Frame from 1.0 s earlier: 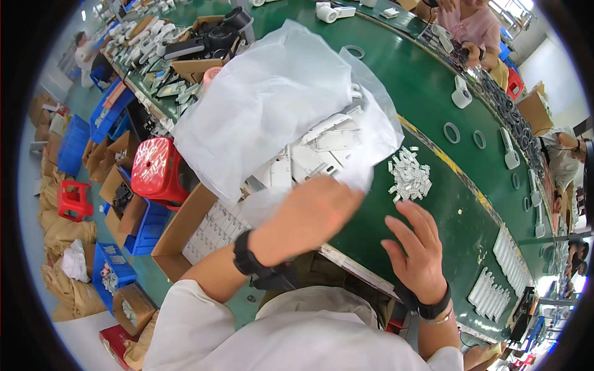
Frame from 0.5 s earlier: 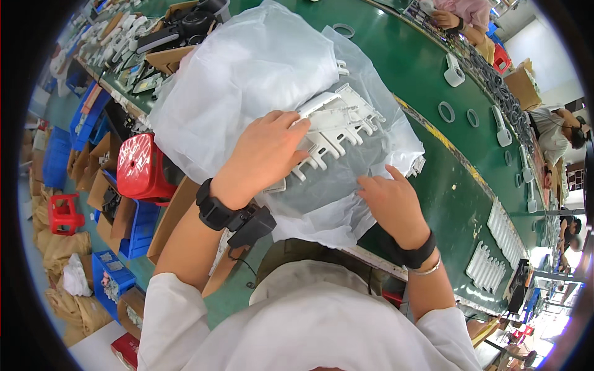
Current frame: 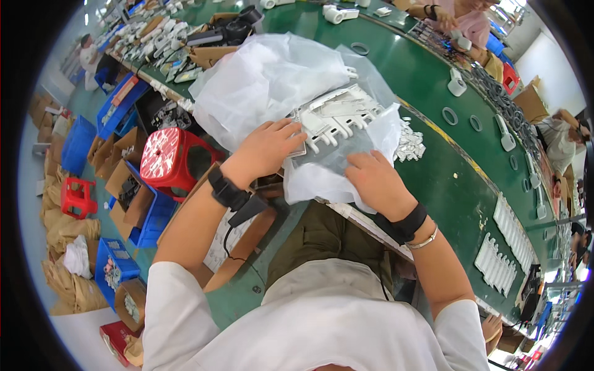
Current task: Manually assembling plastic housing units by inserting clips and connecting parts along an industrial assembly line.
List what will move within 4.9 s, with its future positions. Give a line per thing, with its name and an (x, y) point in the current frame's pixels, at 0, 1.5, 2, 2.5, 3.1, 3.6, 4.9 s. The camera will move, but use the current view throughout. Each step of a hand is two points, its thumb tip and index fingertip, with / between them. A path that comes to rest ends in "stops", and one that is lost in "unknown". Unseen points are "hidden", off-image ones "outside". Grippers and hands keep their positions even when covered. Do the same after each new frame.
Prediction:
translucent white plastic bag: (292, 107) (299, 117) (297, 120) (299, 113) (303, 114) (296, 96) (296, 96)
white pronged plastic housing: hidden hidden hidden hidden (343, 75) (470, 191) (479, 221)
white pronged plastic housing: hidden hidden hidden hidden (328, 91) (423, 201) (440, 209)
white pronged plastic housing: hidden hidden hidden hidden (320, 95) (415, 204) (432, 228)
white pronged plastic housing: hidden hidden hidden hidden (311, 93) (404, 185) (426, 212)
left hand: (282, 151)/(302, 135) (304, 137)/(332, 131) (312, 142)/(339, 128) (310, 147)/(335, 138) (329, 100)/(335, 73) (424, 176)/(432, 152) (448, 202)/(441, 196)
right hand: (352, 180)/(349, 173) (341, 209)/(340, 190) (343, 210)/(340, 192) (345, 215)/(343, 195) (342, 211)/(341, 192) (422, 230)/(451, 207) (443, 231)/(448, 227)

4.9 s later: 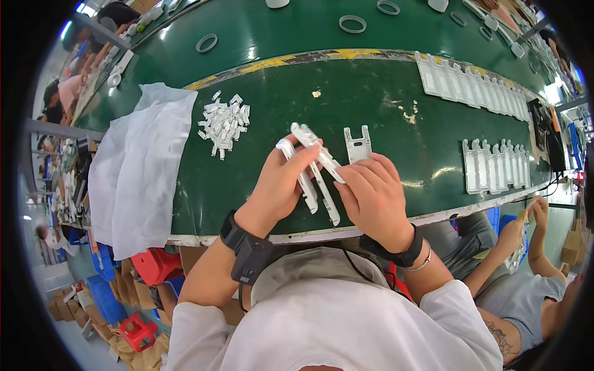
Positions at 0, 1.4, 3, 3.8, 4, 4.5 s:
white pronged plastic housing: (320, 155) (337, 160) (352, 157) stops
white pronged plastic housing: (322, 188) (291, 171) (330, 159) stops
white pronged plastic housing: (301, 176) (238, 151) (305, 162) stops
small white plastic clip: hidden hidden hidden hidden (222, 123) (315, 193)
left hand: (314, 145)/(316, 135) (284, 151)/(252, 121) (317, 200)/(315, 156) (242, 139)/(238, 144) (239, 133)/(237, 136) (306, 188)/(306, 187)
right hand: (340, 181)/(341, 173) (306, 203)/(305, 196) (339, 202)/(335, 189) (330, 203)/(326, 194) (323, 206)/(318, 197) (321, 192)/(316, 180)

